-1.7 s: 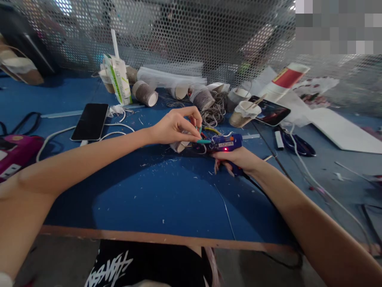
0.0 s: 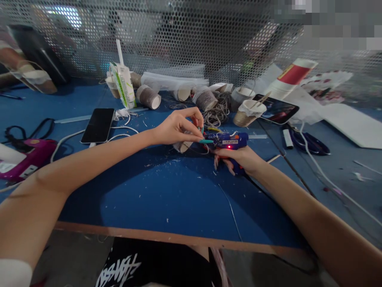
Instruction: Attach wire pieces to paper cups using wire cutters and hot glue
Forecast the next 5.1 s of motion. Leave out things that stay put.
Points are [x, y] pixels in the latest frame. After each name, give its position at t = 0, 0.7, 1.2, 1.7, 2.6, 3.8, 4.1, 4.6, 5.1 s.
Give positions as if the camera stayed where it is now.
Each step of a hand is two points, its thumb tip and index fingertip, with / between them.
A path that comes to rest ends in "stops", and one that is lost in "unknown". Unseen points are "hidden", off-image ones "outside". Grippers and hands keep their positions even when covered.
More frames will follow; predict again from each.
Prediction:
right hand: [211, 151]/[219, 158] [210, 151]/[219, 159] [210, 150]/[219, 157] [210, 153]/[217, 160] [211, 153]/[216, 160] [212, 151]/[215, 156] [212, 151]/[213, 154] [212, 152]/[213, 156] [210, 151]/[210, 154]

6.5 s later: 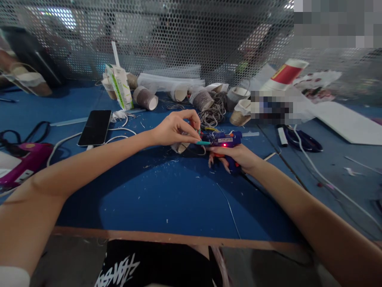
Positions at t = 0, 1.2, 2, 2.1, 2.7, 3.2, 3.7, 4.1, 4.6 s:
blue hot glue gun: [226, 140] [226, 140] [226, 140] [225, 141] [227, 141] [243, 144] [258, 160] [253, 163] [253, 163]
left hand: [200, 142]/[202, 141] [200, 142]/[201, 141] [200, 142]/[201, 141] [201, 143]/[201, 141] [201, 142]/[201, 140] [200, 142]/[201, 141] [200, 142]/[201, 141] [201, 142]/[201, 140] [203, 132]/[206, 127]
right hand: [208, 150]/[209, 153] [208, 149]/[208, 152] [207, 150]/[208, 153] [206, 150]/[207, 153] [208, 149]/[208, 154] [224, 151]/[226, 163] [256, 168]/[268, 162] [199, 157]/[212, 161] [193, 151]/[199, 162]

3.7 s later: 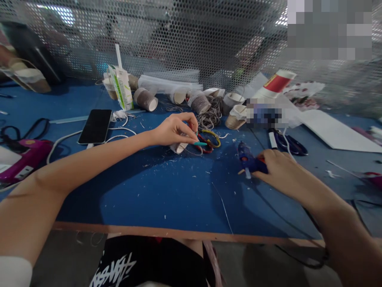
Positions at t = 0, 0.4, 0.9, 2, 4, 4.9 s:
left hand: [198, 143]/[199, 142] [198, 143]/[199, 141] [200, 134]/[204, 129] [205, 132]/[184, 141] [199, 127]/[192, 136] [199, 127]/[192, 137]
right hand: [248, 169]/[259, 163] [196, 157]/[209, 162] [191, 151]/[196, 162] [196, 149]/[195, 159] [197, 149]/[196, 156] [195, 149]/[200, 163]

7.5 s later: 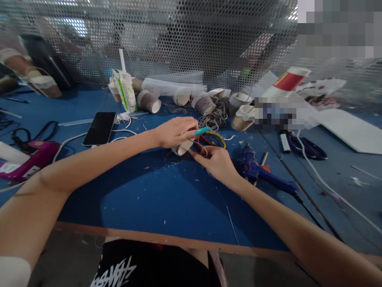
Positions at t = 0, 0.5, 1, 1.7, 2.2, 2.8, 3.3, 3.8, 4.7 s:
twine-wrapped paper cup with handle: [183, 145] [182, 141] [181, 126] [184, 109] [174, 110] [175, 109] [175, 105] [173, 105] [170, 104]
left hand: [201, 131]/[195, 137] [173, 156]/[196, 132] [172, 136]/[188, 118] [175, 126]/[188, 101] [167, 121]/[180, 102] [167, 115]/[176, 105] [172, 113]/[174, 104] unknown
right hand: [191, 150]/[206, 162] [188, 155]/[206, 161] [229, 149]/[217, 138] [227, 139]/[218, 140] [224, 136]/[215, 141] [216, 138]/[208, 153] [218, 136]/[208, 154] [214, 138]/[208, 154] [194, 159]/[200, 170]

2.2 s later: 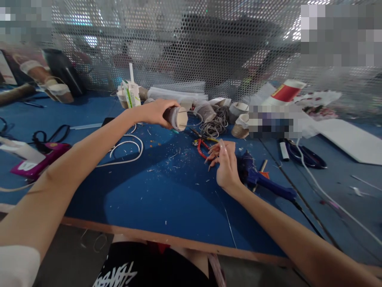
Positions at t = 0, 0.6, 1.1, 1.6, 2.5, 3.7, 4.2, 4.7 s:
red and white paper cup: [288, 91] [288, 91] [288, 91] [288, 91] [288, 91] [288, 91] [289, 93] [351, 36]
left hand: [170, 128]/[183, 110] [170, 122]/[179, 113] [175, 121]/[177, 112] unknown
right hand: [223, 144]/[215, 147] [215, 145]/[208, 159] [217, 144]/[208, 159] [213, 145]/[208, 160] [195, 164]/[200, 175] [294, 81]/[307, 81] [277, 85]/[305, 80] [313, 40]/[361, 18]

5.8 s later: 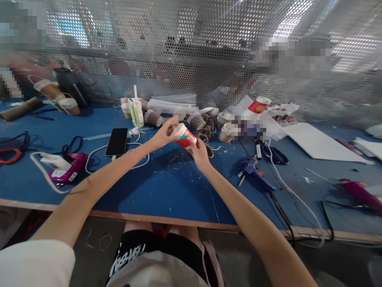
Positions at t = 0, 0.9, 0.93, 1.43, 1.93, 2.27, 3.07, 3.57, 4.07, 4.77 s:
red and white paper cup: [184, 136] [176, 138] [176, 138] [179, 141] [177, 142] [179, 143] [185, 153] stops
scissors with red and yellow handles: [207, 149] [197, 149] [197, 148] [198, 151] [207, 144] [212, 143] [202, 150] [201, 151] [203, 154] [202, 156]
left hand: [182, 139]/[181, 119] [174, 135]/[180, 136] [174, 136]/[180, 137] [177, 140]/[183, 139] [176, 142]/[185, 139] [178, 142]/[185, 141] [185, 157]/[191, 150] [187, 158]/[192, 151] [185, 156]/[191, 153] [188, 160]/[193, 155]
right hand: [189, 138]/[188, 138] [197, 153]/[199, 147] [197, 153]/[199, 146] [200, 155]/[203, 142] [205, 146]/[207, 139] [210, 141]/[205, 143] [199, 154]/[201, 146] [202, 156]/[201, 149] [209, 158]/[204, 154] [202, 155]/[203, 154]

